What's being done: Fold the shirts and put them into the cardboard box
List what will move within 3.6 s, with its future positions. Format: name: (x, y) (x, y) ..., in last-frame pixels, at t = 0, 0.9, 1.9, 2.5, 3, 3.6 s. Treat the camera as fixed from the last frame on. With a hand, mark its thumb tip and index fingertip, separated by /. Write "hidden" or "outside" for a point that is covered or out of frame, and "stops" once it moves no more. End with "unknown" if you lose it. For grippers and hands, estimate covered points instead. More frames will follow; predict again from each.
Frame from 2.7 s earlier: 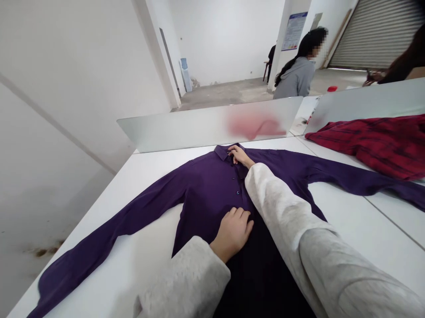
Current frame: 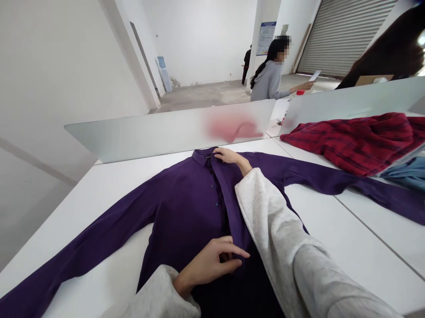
purple long-sleeved shirt: (224, 212) (222, 214) (219, 213) (218, 212) (218, 216) (218, 219)
left hand: (243, 264)/(250, 258) (235, 265)/(239, 262) (227, 257)/(231, 257) (227, 256)/(232, 254) (228, 255)/(231, 251) (229, 254)/(231, 247)
right hand: (215, 156)/(211, 157) (210, 162)/(209, 161) (208, 161)/(210, 156) (207, 164)/(209, 157) (210, 161)/(207, 157) (219, 223)/(212, 201)

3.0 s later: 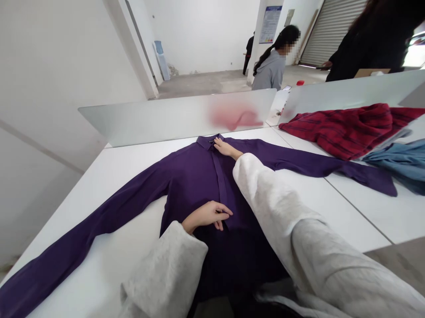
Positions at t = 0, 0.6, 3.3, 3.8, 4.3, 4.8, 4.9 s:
purple long-sleeved shirt: (222, 192) (222, 192) (228, 204) (229, 203) (229, 206) (229, 209) (229, 212)
right hand: (214, 146)/(211, 143) (223, 196)/(216, 180) (333, 291)/(320, 285) (322, 299)/(309, 290) outside/(276, 315) (226, 218)/(219, 200) (219, 211)/(215, 195)

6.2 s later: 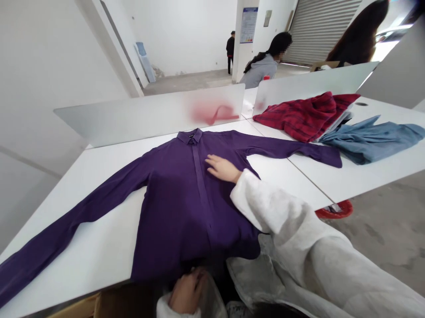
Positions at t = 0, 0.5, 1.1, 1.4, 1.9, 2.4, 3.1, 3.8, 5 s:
left hand: (204, 273)/(209, 269) (221, 237)/(226, 223) (231, 227)/(227, 207) (218, 219)/(215, 202) (189, 210)/(191, 198) (168, 198)/(165, 195) (181, 170)/(179, 172) (235, 147)/(231, 141) (236, 143)/(233, 138)

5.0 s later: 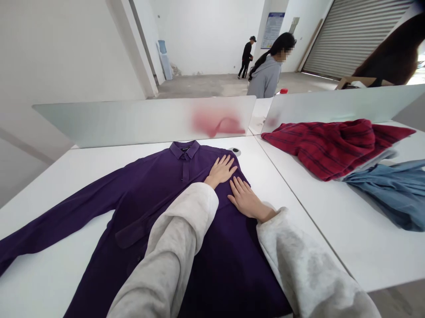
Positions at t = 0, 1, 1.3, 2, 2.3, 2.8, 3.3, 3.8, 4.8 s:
left hand: (235, 167)/(233, 159) (23, 317)/(41, 282) (114, 265)/(125, 247) (120, 246)/(130, 238) (118, 248)/(128, 240) (120, 254)/(127, 241) (128, 251)/(120, 246) (133, 260)/(129, 261) (121, 252)/(125, 237)

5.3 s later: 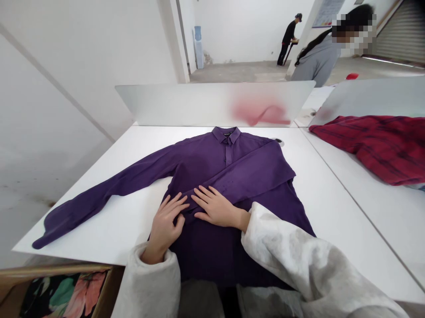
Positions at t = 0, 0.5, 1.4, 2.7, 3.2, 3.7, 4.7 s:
purple long-sleeved shirt: (230, 184) (230, 184) (230, 184) (228, 191) (229, 195) (230, 210) (229, 188)
left hand: (184, 213)/(193, 204) (200, 218)/(199, 197) (201, 217)/(200, 197) (142, 273)/(141, 275) (153, 287)/(150, 280) (82, 249)/(92, 235) (66, 208)/(70, 199)
right hand: (195, 215)/(192, 196) (235, 175)/(231, 165) (275, 164)/(274, 158) (348, 297)/(342, 286) unknown

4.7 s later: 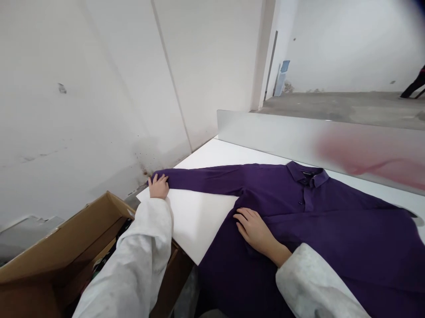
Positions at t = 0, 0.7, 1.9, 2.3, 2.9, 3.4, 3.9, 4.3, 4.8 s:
left hand: (166, 183)/(168, 177) (162, 178)/(158, 181) (263, 236)/(267, 238) (259, 236)/(270, 229) (249, 218)/(249, 211) (248, 200)/(251, 196) unknown
right hand: (238, 223)/(232, 217) (237, 222)/(232, 218) (256, 204)/(256, 196) (264, 203)/(262, 191) (321, 223)/(326, 228) outside outside outside outside

